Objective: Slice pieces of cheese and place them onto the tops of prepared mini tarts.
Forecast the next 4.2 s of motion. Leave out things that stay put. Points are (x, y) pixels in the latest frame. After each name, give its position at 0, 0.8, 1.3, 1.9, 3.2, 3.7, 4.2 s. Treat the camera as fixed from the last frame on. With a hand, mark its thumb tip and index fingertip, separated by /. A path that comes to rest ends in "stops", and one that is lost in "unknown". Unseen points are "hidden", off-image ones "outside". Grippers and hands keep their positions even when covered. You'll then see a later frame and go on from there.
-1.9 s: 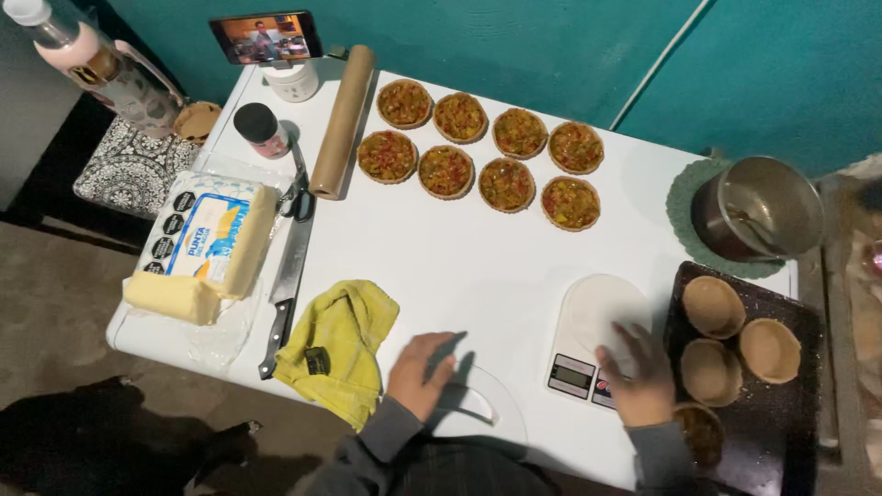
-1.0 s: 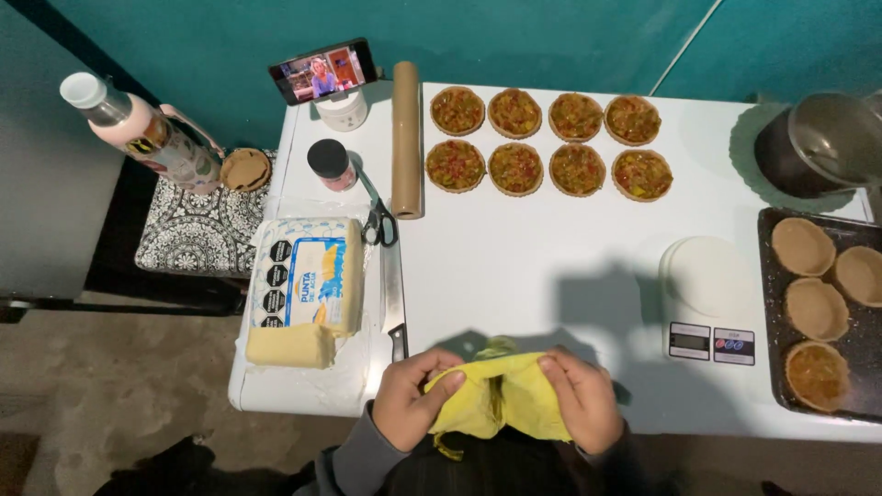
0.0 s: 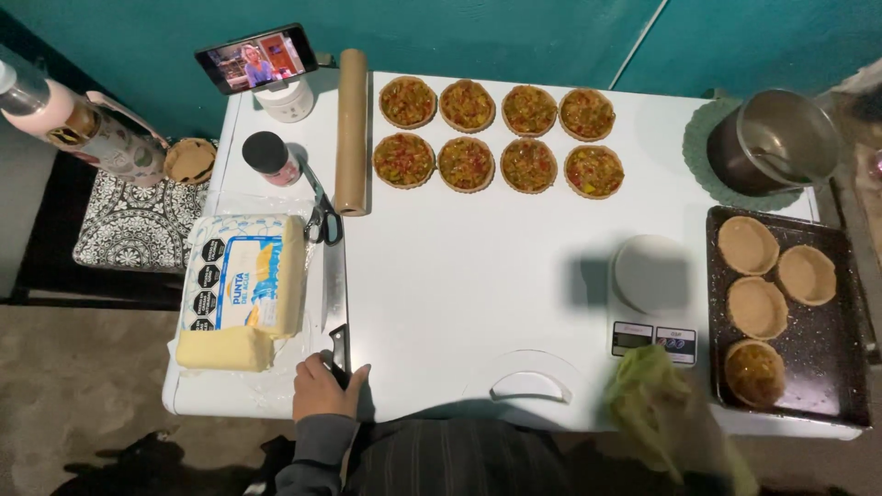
yellow-green cloth: (544, 392) (620, 359) stops
cheese block in plastic wrapper: (244, 287) (244, 287) (244, 287) (244, 287) (207, 301) (363, 301) (441, 310)
large black-handled knife: (338, 314) (324, 300) stops
left hand: (364, 369)/(324, 359) (332, 358)/(306, 350) (151, 297)/(148, 301) (152, 277)/(178, 299) (150, 318)/(159, 302) (308, 320)/(323, 299) (429, 343)/(436, 330)

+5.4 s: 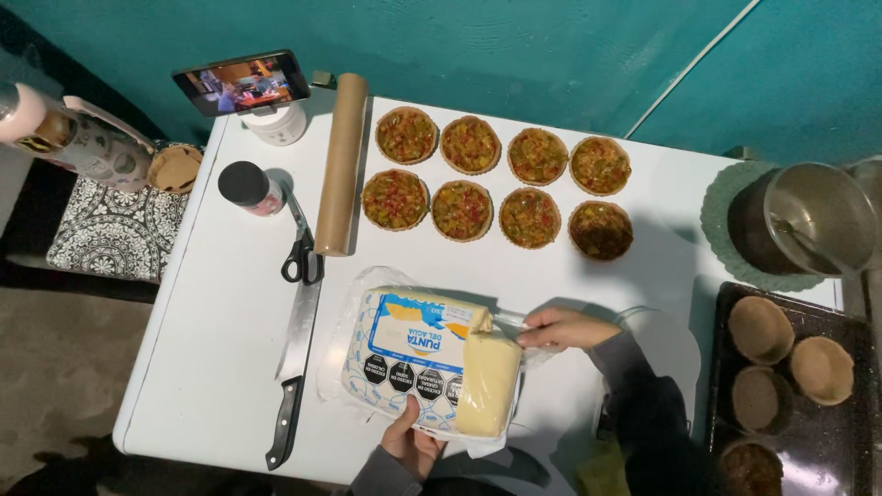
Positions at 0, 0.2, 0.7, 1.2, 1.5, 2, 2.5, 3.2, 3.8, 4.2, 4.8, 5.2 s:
cheese block in plastic wrapper: (433, 358) (432, 358) (440, 348) stops
left hand: (412, 396)/(429, 377) (407, 394)/(429, 377) (424, 385)/(453, 378) (426, 380)/(453, 374) (426, 381)/(455, 372) (427, 385)/(454, 374) (427, 386)/(449, 378) (436, 410)/(443, 413) (438, 403)/(449, 414) (375, 292)/(381, 283) (390, 263)/(389, 261) (376, 267)/(370, 260)
right hand: (525, 335)/(524, 342) (551, 322)/(537, 319) (581, 312)/(555, 311) (554, 363)/(528, 385) (536, 371)/(490, 367) (540, 407)/(525, 405) (522, 427)/(516, 429) (560, 353)/(565, 347) (527, 301)/(532, 302) (527, 294)/(530, 306) (545, 287)/(541, 285) (544, 301)/(554, 293)

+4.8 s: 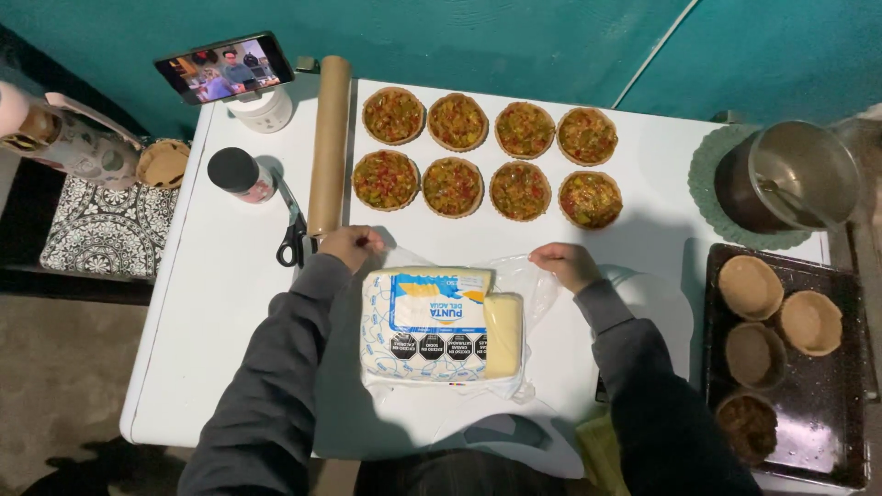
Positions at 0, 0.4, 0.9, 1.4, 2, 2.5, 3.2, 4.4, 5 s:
large black-handled knife: (293, 347) (293, 347) (293, 347) (293, 347) (293, 347) (293, 347) (298, 350) (374, 386) (574, 390)
left hand: (379, 245)/(378, 243) (365, 250)/(358, 243) (345, 280)/(338, 268) (339, 349)/(334, 344) (328, 349)/(325, 353) (370, 389)/(353, 366) (315, 394)/(275, 393) (384, 460)/(378, 432) outside/(533, 463)
right hand: (535, 258)/(531, 258) (535, 272)/(544, 264) (552, 291)/(578, 266) (530, 375)/(530, 376) (556, 388)/(560, 389) (525, 394)/(529, 392) (525, 396)/(530, 396) (521, 451)/(537, 426) (541, 443)/(554, 437)

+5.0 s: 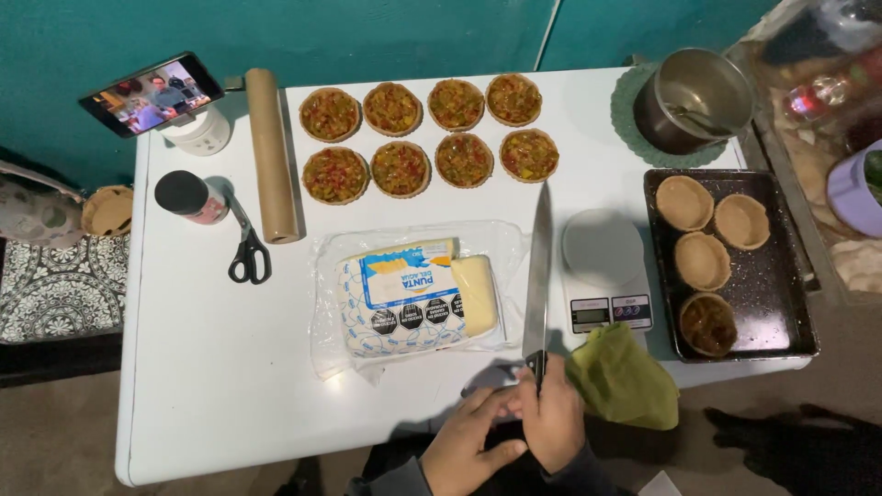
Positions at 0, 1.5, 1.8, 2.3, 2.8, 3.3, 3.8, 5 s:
large black-handled knife: (537, 310) (505, 300) (501, 302) (500, 302) (507, 301) (515, 301) (512, 301) (504, 298)
left hand: (520, 449)/(516, 388) (489, 439)/(500, 423) (486, 441)/(500, 424) (483, 443)/(500, 428) (486, 439)/(501, 425) (502, 427)/(512, 423) (506, 436)/(513, 430) (496, 439)/(509, 428)
right hand: (521, 371)/(533, 365) (498, 410)/(512, 379) (497, 408)/(511, 378) (496, 409)/(511, 379) (499, 405)/(513, 378) (512, 399)/(526, 373) (509, 405)/(525, 376) (497, 405)/(513, 379)

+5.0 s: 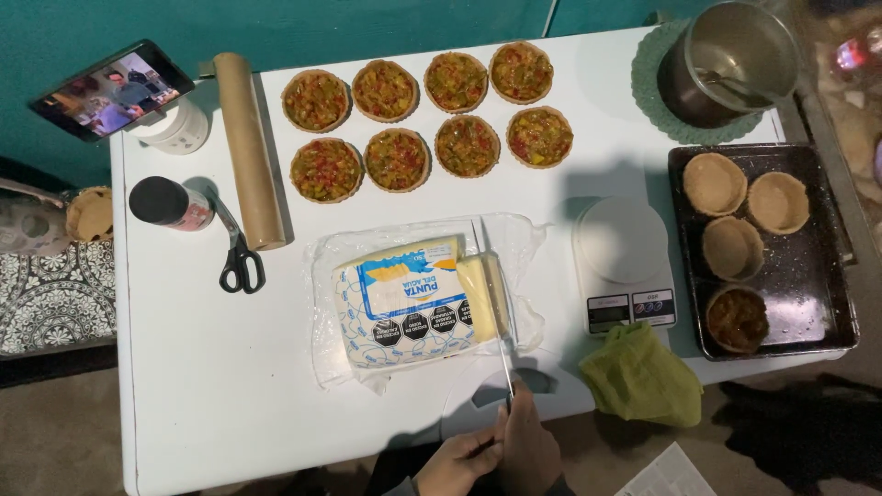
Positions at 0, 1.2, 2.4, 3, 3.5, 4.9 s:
left hand: (500, 451)/(513, 436) (466, 294)/(487, 258) (470, 253)/(489, 233) (470, 244)/(488, 223) (471, 230)/(468, 230) (482, 230)/(474, 230)
right hand: (500, 412)/(516, 383) (501, 406)/(517, 399) (501, 394)/(518, 385) (499, 387)/(517, 377) (505, 392)/(518, 381) (500, 383)/(512, 377)

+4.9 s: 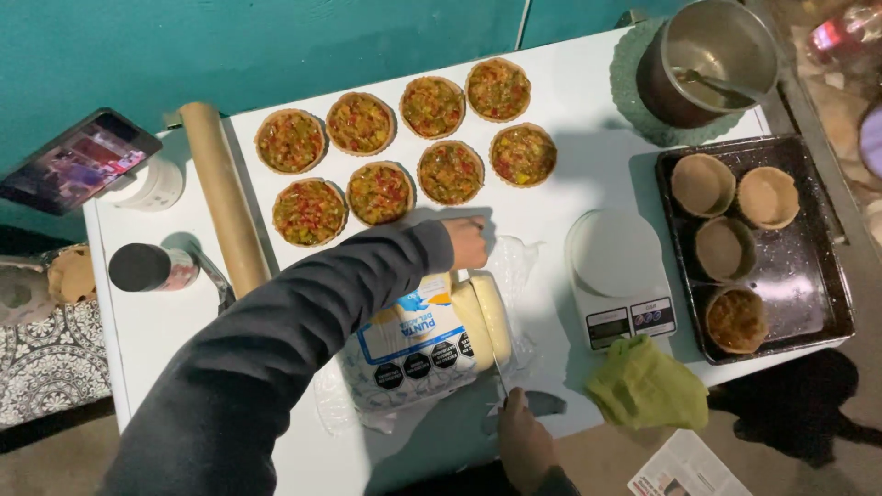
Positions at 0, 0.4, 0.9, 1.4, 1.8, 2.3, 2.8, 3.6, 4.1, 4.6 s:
large black-handled knife: (489, 347) (496, 347) (503, 347) (506, 343) (534, 335) (534, 293) (535, 289) (546, 276) (532, 272) (547, 284)
left hand: (467, 259)/(459, 259) (454, 259)/(476, 255) (365, 375)/(369, 360) (396, 395)/(401, 379) (403, 406)/(405, 391) (401, 412)/(381, 386) (314, 388)/(303, 387) (296, 370)/(292, 368) (429, 266)/(428, 255) (498, 271)/(524, 244)
right hand: (500, 412)/(512, 405) (506, 413)/(521, 401) (523, 409)/(527, 399) (522, 403)/(534, 387) (541, 398)/(552, 377) (543, 356)/(543, 354) (521, 348)/(524, 340) (526, 334)/(541, 315) (516, 331)/(536, 312) (517, 346)/(537, 326)

